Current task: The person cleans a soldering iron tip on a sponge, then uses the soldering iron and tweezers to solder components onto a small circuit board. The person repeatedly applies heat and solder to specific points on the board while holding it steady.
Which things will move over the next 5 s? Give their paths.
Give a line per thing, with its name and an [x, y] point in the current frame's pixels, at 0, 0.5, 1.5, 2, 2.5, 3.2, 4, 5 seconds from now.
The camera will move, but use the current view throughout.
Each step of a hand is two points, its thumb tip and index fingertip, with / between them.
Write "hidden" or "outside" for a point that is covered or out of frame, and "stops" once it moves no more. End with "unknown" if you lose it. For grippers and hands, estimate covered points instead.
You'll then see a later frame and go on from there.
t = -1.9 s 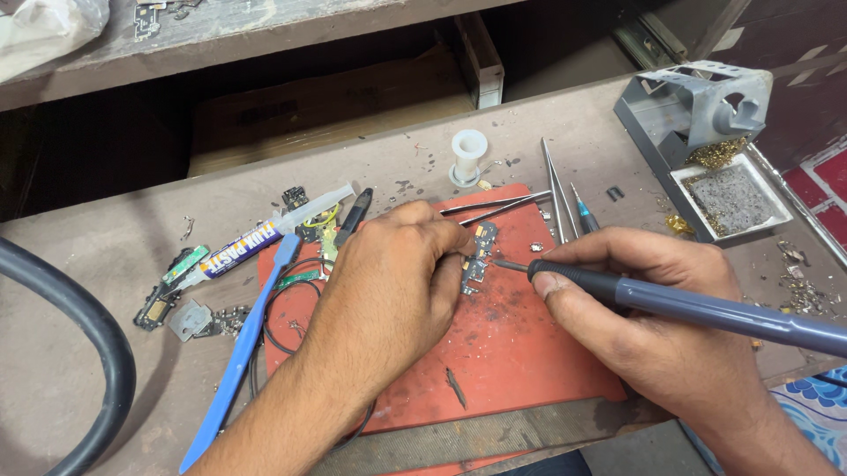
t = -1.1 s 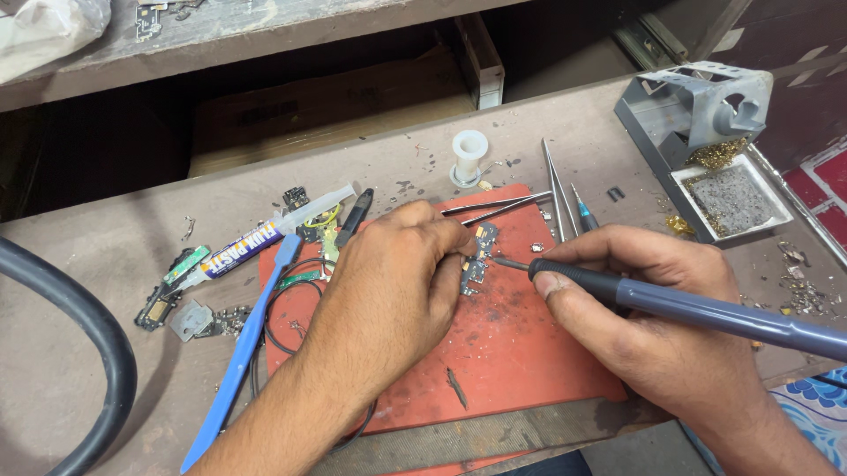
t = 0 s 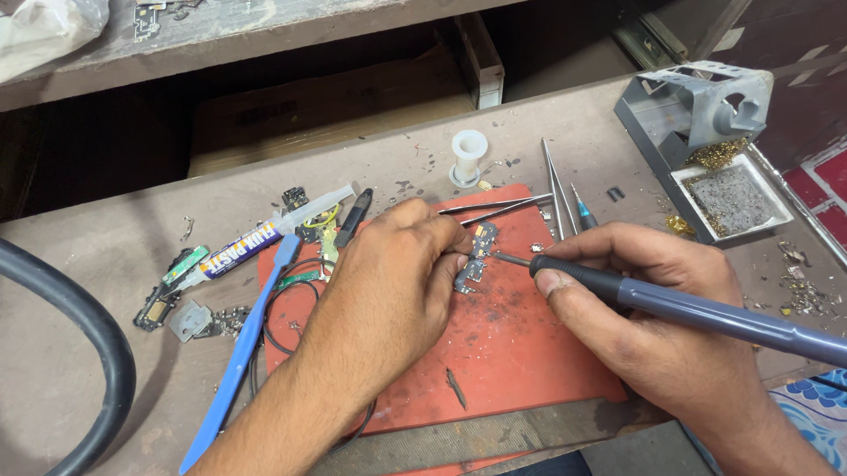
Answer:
blue-grey soldering iron: [668, 303] [669, 301] [673, 304] [676, 304] [681, 301] [687, 301] [681, 301] [671, 319]
black tweezers with silver end: [500, 208] [500, 208] [500, 208] [500, 208] [500, 208] [410, 140] [429, 185] [424, 202]
left hand: [454, 260]/[460, 245] [453, 259]/[459, 245] [468, 257]/[453, 250] [454, 244]/[455, 231] [453, 225]/[446, 210] [442, 207]/[447, 196] [463, 240]/[445, 249] [464, 245]/[437, 261]
right hand: [554, 281]/[552, 262] [556, 278]/[551, 257] [556, 276]/[551, 256] [558, 277]/[555, 255] [563, 274]/[556, 253] [566, 268]/[560, 250] [571, 281]/[563, 259] [550, 298]/[546, 276]

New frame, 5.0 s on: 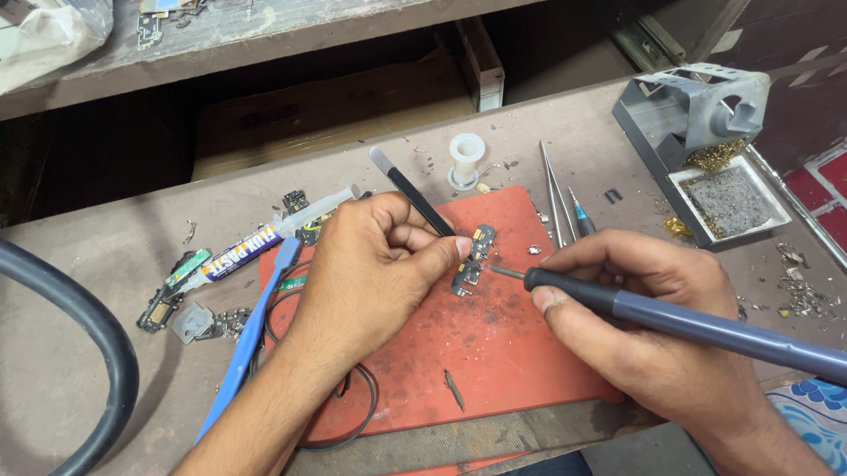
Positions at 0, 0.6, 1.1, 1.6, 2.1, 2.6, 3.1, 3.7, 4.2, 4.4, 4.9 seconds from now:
blue-grey soldering iron: [664, 317] [653, 326] [649, 328] stops

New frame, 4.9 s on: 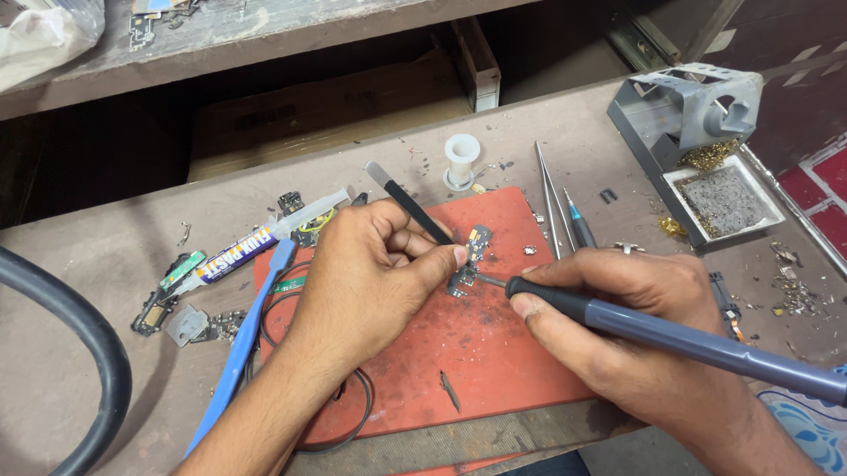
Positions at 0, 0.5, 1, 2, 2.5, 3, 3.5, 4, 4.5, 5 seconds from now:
blue-grey soldering iron: [642, 329] [644, 327] [644, 326] [660, 317] [661, 316] [660, 321] [647, 327] [644, 331] stops
right hand: [529, 305]/[532, 284] [530, 298]/[534, 285] [532, 299]/[535, 285] [544, 295]/[542, 283] [540, 293]/[540, 278] [543, 298]/[543, 278] [533, 301]/[537, 287] stops

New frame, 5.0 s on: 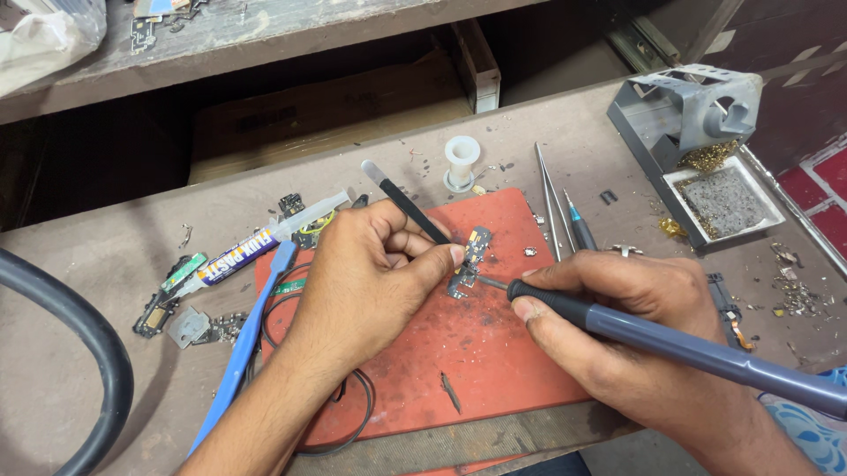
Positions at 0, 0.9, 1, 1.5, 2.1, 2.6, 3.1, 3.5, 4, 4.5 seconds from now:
blue-grey soldering iron: [642, 335] [658, 324] [658, 324] [639, 340] [639, 328] [638, 332] [638, 329] [638, 330] [639, 330] [651, 317]
right hand: [530, 307]/[533, 290] [539, 295]/[540, 281] [546, 297]/[549, 286] [524, 316]/[527, 294] [526, 297]/[529, 277] [526, 300]/[530, 283] [526, 293]/[530, 277] [529, 296]/[532, 283] [524, 290]/[528, 274] [535, 283]/[541, 270]

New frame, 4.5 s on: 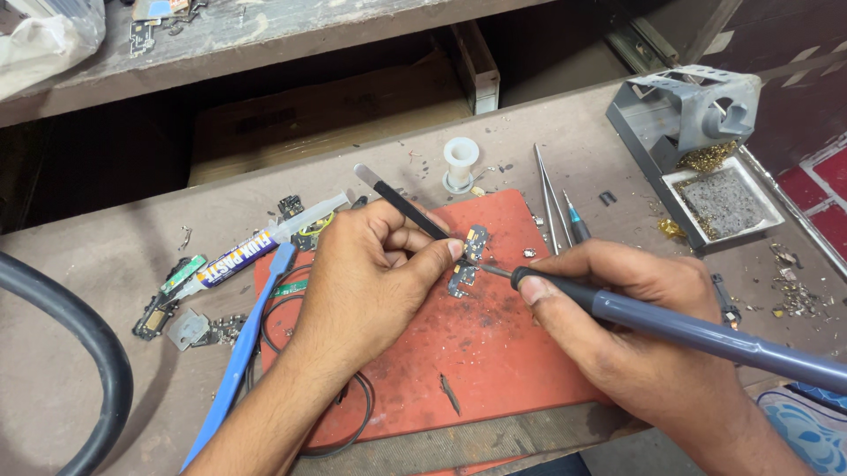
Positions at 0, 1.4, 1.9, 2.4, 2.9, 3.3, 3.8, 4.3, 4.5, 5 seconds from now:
blue-grey soldering iron: [650, 317] [638, 118] [638, 118] [638, 119] [639, 120] [638, 120] [639, 122] [639, 123] [640, 121] [650, 121]
right hand: [534, 284]/[540, 271] [538, 146]/[540, 147] [540, 145]/[541, 148] [542, 148]/[540, 151] [545, 149]/[541, 152] [543, 151]/[539, 153] [543, 152]/[540, 154] [544, 152]/[540, 154] [543, 152]/[542, 154] [553, 150]/[546, 153]

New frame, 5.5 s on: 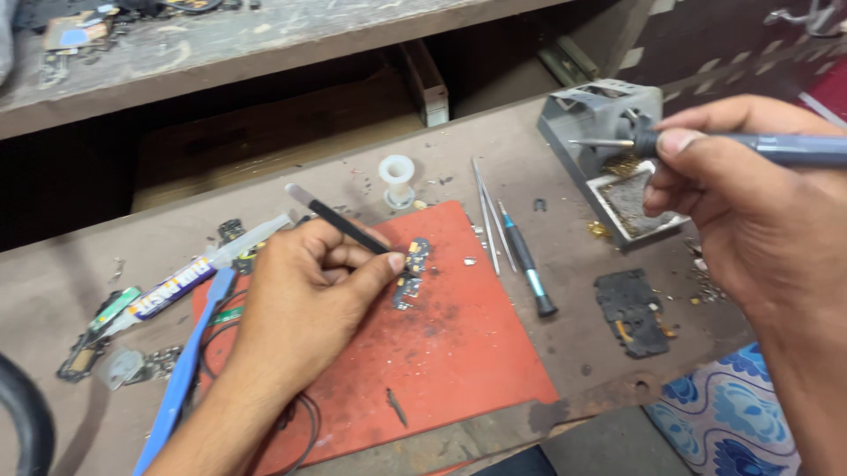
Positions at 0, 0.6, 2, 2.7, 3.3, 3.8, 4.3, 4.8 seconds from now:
blue-grey soldering iron: [761, 148] [800, 202] [755, 216] [755, 206] [761, 206] [763, 207] [743, 213] [759, 211]
black tweezers with silver end: [347, 226] [365, 224] [540, 121] [583, 77] [581, 83] stops
left hand: [393, 261]/[384, 264] [414, 258]/[400, 260] [581, 170]/[571, 149] [598, 109]/[592, 88] [603, 113]/[599, 88] [604, 115]/[600, 86] [593, 122]/[591, 95] [592, 121]/[589, 96]
right hand: [680, 135]/[671, 130] [686, 173]/[685, 166] [673, 169]/[682, 154] [665, 168]/[672, 151] [676, 166]/[679, 152] [667, 170]/[661, 160] [666, 168]/[673, 154] [671, 166]/[670, 153]

